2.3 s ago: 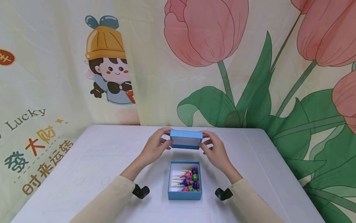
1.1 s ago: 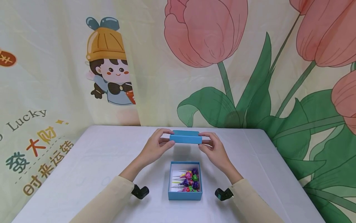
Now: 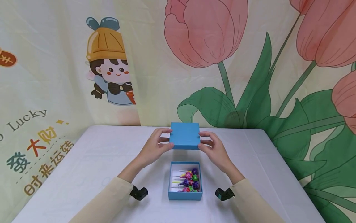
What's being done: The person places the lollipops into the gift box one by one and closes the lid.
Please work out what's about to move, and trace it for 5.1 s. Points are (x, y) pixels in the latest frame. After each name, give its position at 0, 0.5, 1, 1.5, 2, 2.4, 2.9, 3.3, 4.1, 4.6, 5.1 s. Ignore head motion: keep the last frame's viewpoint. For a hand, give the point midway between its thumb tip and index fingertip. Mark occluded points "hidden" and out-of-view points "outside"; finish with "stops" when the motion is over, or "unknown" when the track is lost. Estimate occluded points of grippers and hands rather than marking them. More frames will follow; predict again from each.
blue gift box lid: (185, 136) (184, 138) (183, 143) (184, 149) (185, 158) (186, 164) (186, 169) (186, 172) (185, 176) stops
left hand: (165, 136) (164, 138) (162, 143) (162, 149) (161, 156) (162, 162) (162, 166) (162, 168) (161, 172) stops
right hand: (190, 138) (190, 139) (189, 143) (190, 150) (191, 157) (191, 163) (192, 168) (192, 171) (191, 173) stops

